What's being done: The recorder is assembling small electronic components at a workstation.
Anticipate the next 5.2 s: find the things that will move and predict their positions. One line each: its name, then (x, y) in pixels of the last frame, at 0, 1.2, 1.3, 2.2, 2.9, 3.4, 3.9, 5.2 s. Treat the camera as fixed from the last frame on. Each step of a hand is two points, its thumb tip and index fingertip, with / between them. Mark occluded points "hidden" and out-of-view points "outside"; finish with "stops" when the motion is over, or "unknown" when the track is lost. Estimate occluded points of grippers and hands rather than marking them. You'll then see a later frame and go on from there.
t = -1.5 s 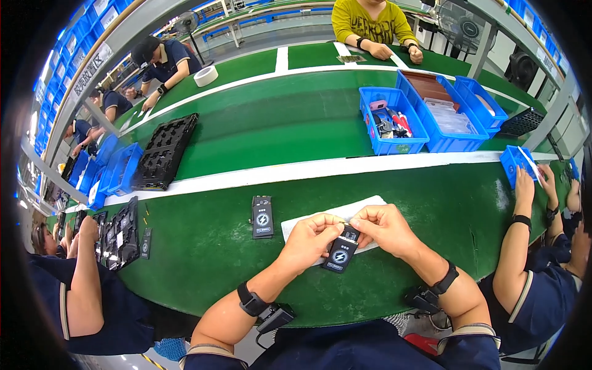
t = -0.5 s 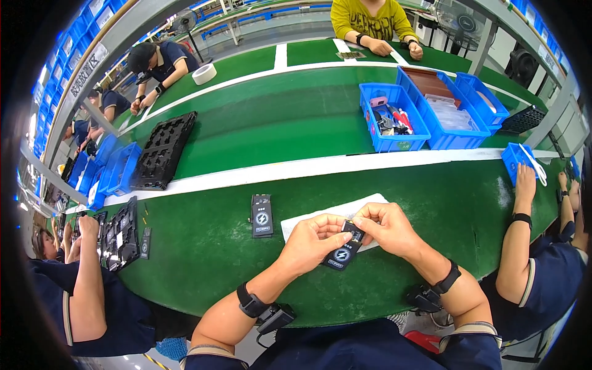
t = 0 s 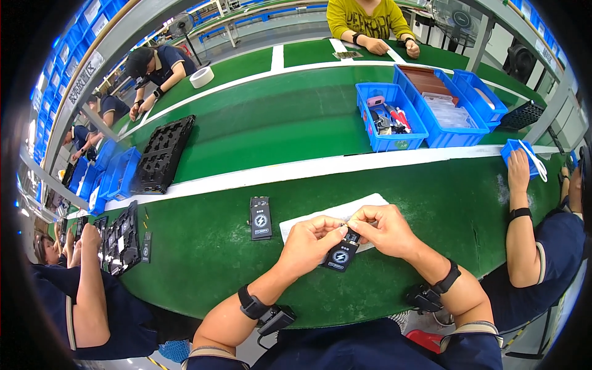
black phone battery with lightning logo: (342, 251) (340, 252) (339, 252) (346, 238) (368, 229) (431, 320) (428, 320) (439, 308)
left hand: (344, 230)/(346, 228) (342, 229)/(341, 229) (341, 228)/(341, 229) (339, 217)/(340, 220) (344, 221)/(345, 218) (413, 310)/(417, 306) (415, 308)/(421, 306) (423, 300)/(429, 298)
right hand: (351, 222)/(352, 228) (358, 228)/(360, 225) (358, 227)/(360, 225) (354, 226)/(355, 217) (368, 237)/(361, 231) (429, 321)/(424, 320) (427, 322)/(424, 322) (439, 311)/(437, 311)

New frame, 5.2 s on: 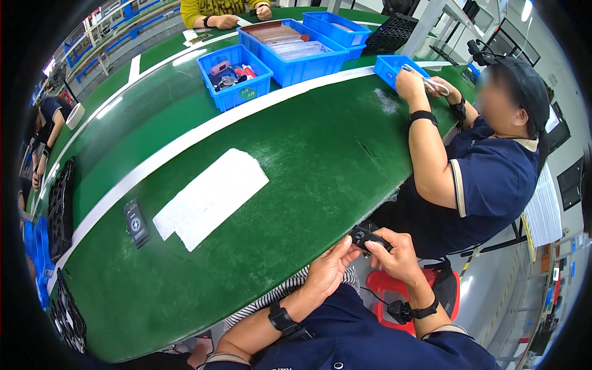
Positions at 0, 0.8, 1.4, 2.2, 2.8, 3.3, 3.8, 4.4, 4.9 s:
black phone battery with lightning logo: (369, 240) (372, 243) (371, 247) (373, 243) (373, 242) (371, 247) (376, 251) (374, 260) (357, 255)
left hand: (345, 240)/(352, 235) (347, 244)/(353, 238) (349, 243)/(356, 239) (349, 238)/(354, 235) (350, 237)/(358, 232) (349, 240)/(356, 234) (353, 245)/(361, 238) (354, 264)/(360, 256) (340, 251)/(343, 247)
right hand: (369, 243)/(368, 244) (370, 245)/(371, 246) (368, 247)/(370, 252) (370, 244)/(368, 246) (372, 244)/(371, 246) (369, 249)/(370, 248) (374, 254)/(372, 250) (365, 264)/(364, 254) (356, 256)/(350, 251)

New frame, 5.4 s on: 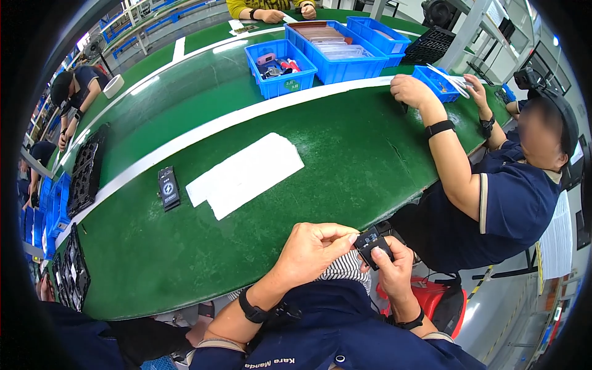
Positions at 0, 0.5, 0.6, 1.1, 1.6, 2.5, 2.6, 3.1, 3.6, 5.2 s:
black phone battery with lightning logo: (373, 248) (372, 248) (374, 249) (370, 251) (370, 252) (378, 244) (380, 241) (383, 232) (384, 221) (413, 98)
left hand: (352, 236)/(358, 235) (349, 240)/(355, 235) (348, 243)/(354, 237) (346, 240)/(350, 237) (347, 233)/(353, 233) (342, 234)/(348, 228) (340, 238)/(343, 231) (329, 260)/(333, 249) (295, 253)/(300, 238) unknown
right hand: (373, 249)/(368, 248) (372, 250)/(367, 246) (372, 250)/(368, 245) (370, 252)/(366, 250) (371, 253)/(365, 255) (377, 246)/(371, 243) (376, 244)/(373, 238) (381, 235)/(375, 231) (385, 221)/(376, 220) (410, 99)/(407, 97)

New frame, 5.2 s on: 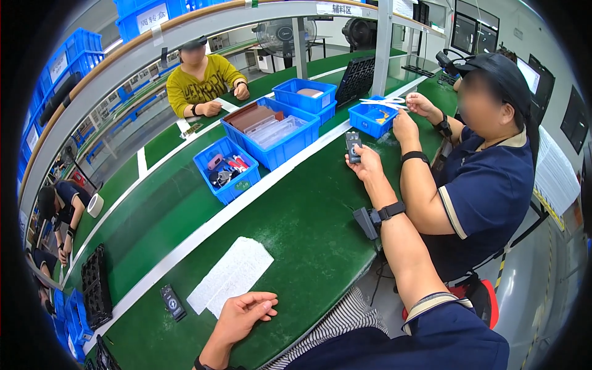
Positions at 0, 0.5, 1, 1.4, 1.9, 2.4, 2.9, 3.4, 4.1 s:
black phone battery with lightning logo: (353, 147) (354, 149) (356, 155) (358, 161) (358, 161) (358, 161) (358, 161) (358, 161) hidden
black phone battery with lightning logo: hidden hidden hidden hidden hidden (380, 100) (368, 92) (214, 272) (238, 276)
right hand: (355, 144)/(353, 142) (354, 147)/(354, 145) (358, 154)/(363, 149) (362, 111)/(365, 112) (399, 111)/(398, 113) (391, 108)/(388, 110) (362, 103)/(361, 103) (215, 273)/(220, 272) (235, 261)/(235, 260)

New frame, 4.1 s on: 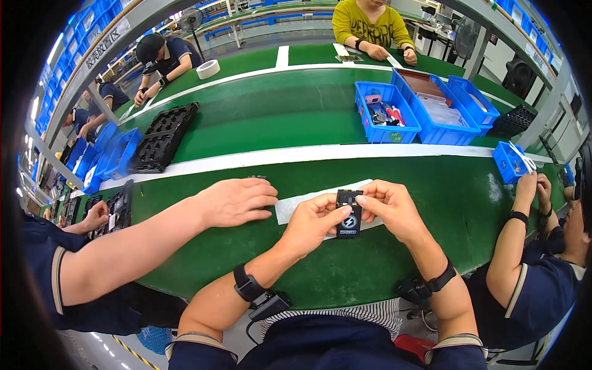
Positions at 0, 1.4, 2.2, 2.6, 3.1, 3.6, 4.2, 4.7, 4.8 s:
black phone battery with lightning logo: (349, 214) (345, 203) (332, 212) (327, 211) (326, 208) (341, 211) (331, 211) stops
left hand: (348, 208)/(350, 201) (343, 210)/(345, 195) (328, 211)/(327, 197) (324, 202)/(325, 197) (322, 200)/(323, 195) (337, 200)/(338, 196) (329, 206)/(329, 198) (324, 204)/(324, 199) (323, 203)/(323, 198)
right hand: (359, 198)/(356, 197) (362, 204)/(359, 197) (347, 198)/(344, 193) (503, 137)/(509, 142) (525, 165)/(523, 161) (526, 165)/(524, 163) (379, 151)/(373, 140) (356, 169)/(347, 162) (355, 169)/(346, 163)

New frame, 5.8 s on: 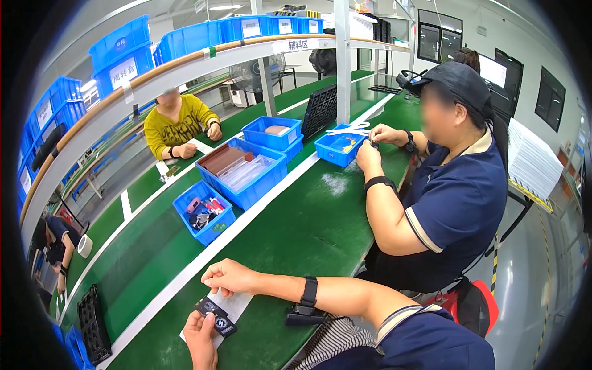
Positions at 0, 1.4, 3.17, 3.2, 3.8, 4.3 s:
black phone battery with lightning logo: (216, 317) (212, 313) (212, 313) (212, 313) (222, 306) (218, 305)
right hand: (207, 281)/(204, 282) (217, 316)/(220, 315) (213, 313)/(219, 314) (214, 313)/(218, 314) (222, 309)/(219, 307) (222, 307)/(218, 304)

